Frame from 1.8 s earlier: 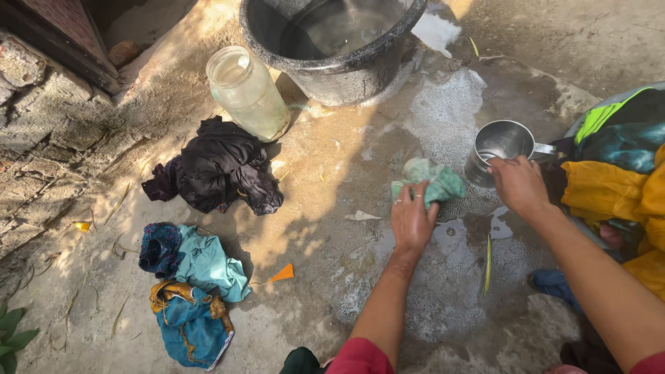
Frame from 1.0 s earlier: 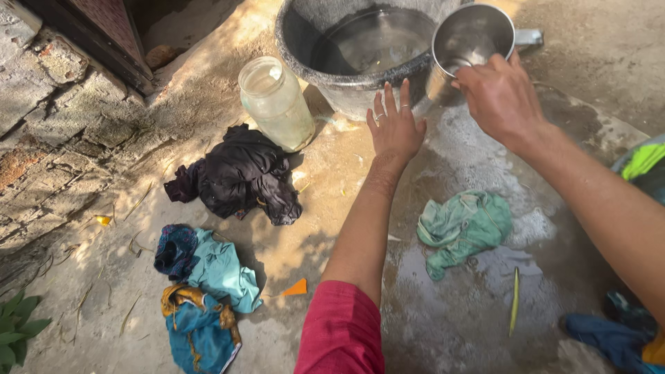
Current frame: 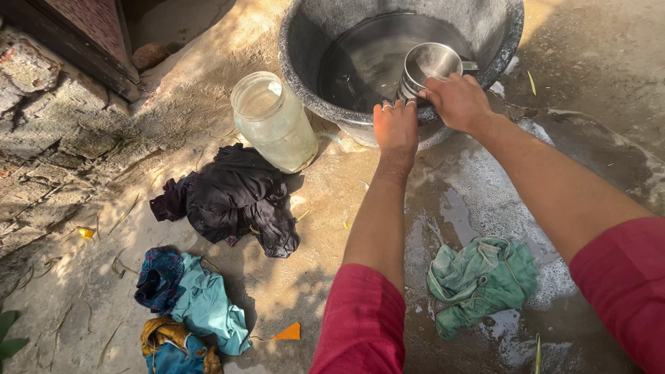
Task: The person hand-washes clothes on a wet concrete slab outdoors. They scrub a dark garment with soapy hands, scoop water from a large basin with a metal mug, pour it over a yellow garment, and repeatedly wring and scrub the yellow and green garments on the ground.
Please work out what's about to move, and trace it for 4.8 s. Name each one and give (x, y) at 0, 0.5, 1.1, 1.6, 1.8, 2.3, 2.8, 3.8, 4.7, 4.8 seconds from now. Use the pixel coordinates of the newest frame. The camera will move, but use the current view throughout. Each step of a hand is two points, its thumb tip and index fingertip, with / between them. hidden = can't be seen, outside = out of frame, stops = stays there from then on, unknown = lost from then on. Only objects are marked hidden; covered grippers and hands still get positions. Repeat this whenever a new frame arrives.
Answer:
steel mug: (429, 73) (434, 114) (426, 122) (427, 118) (427, 118) (420, 113) (431, 82) (559, 186) (550, 286) (576, 277)
light green cloth: (481, 282) (481, 282) (481, 282) (481, 282) (481, 282) (481, 282) (481, 282) (481, 282) (475, 269) (484, 275)
large black basin: (400, 57) (418, 74) (430, 63) (432, 60) (432, 60) (427, 61) (427, 57) (408, 81) (409, 74) (409, 74)
left hand: (407, 115)/(410, 111) (425, 168)/(427, 157) (438, 138)/(417, 117) (435, 135)/(420, 113) (437, 135)/(419, 112) (436, 135)/(418, 108) (435, 132)/(415, 101) (442, 160)/(430, 135) (500, 303)/(507, 282) (500, 304)/(505, 283)
right hand: (426, 90)/(430, 90) (434, 111)/(438, 112) (423, 118)/(434, 123) (430, 115)/(441, 120) (428, 116)/(439, 120) (427, 110)/(435, 106) (422, 90)/(424, 93) (551, 194)/(556, 189) (587, 325)/(558, 311) (605, 316)/(580, 296)

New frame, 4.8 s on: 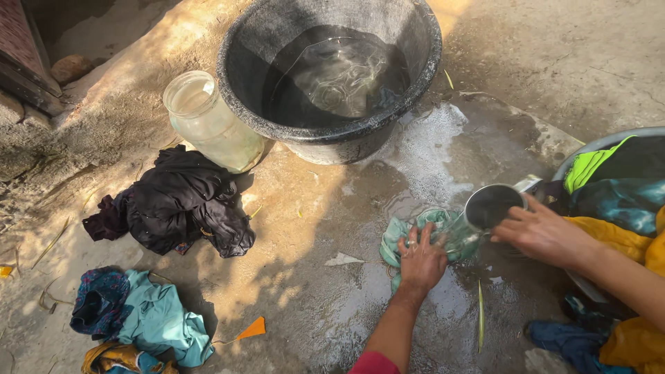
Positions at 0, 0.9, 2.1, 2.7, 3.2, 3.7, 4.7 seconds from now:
steel mug: (486, 215) (516, 187) stops
light green cloth: (424, 237) (426, 245) (426, 245) (426, 245) (426, 245) (423, 234) (432, 249)
yellow garment: (630, 252) (630, 252) outside outside (618, 186) stops
left hand: (440, 258)/(441, 240) (550, 243)/(543, 214) outside (655, 169)/(637, 123) (412, 214)/(411, 204) (424, 244)/(421, 248) (422, 245)/(417, 237)
right hand: (512, 242)/(493, 232) (602, 182)/(607, 163) outside outside (460, 202)/(455, 193) (432, 243)/(436, 245) (447, 248)/(445, 247)

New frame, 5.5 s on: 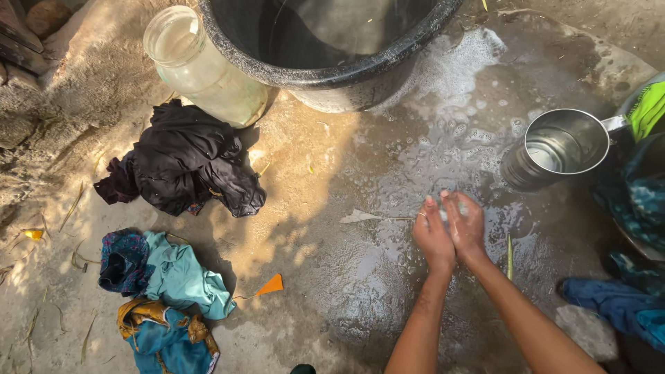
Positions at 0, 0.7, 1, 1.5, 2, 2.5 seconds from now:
light green cloth: (447, 218) (445, 231) (454, 226) (452, 230) (447, 258) (435, 260)
left hand: (436, 203)/(441, 205) (433, 223)/(425, 208) (444, 206)/(443, 203) (443, 210)/(446, 212) (448, 245)/(444, 245) (449, 253)/(438, 227)
right hand: (448, 205)/(444, 206) (456, 222)/(462, 207) (456, 210)/(454, 210) (454, 210)/(450, 217) (445, 247)/(445, 245) (449, 261)/(450, 234)

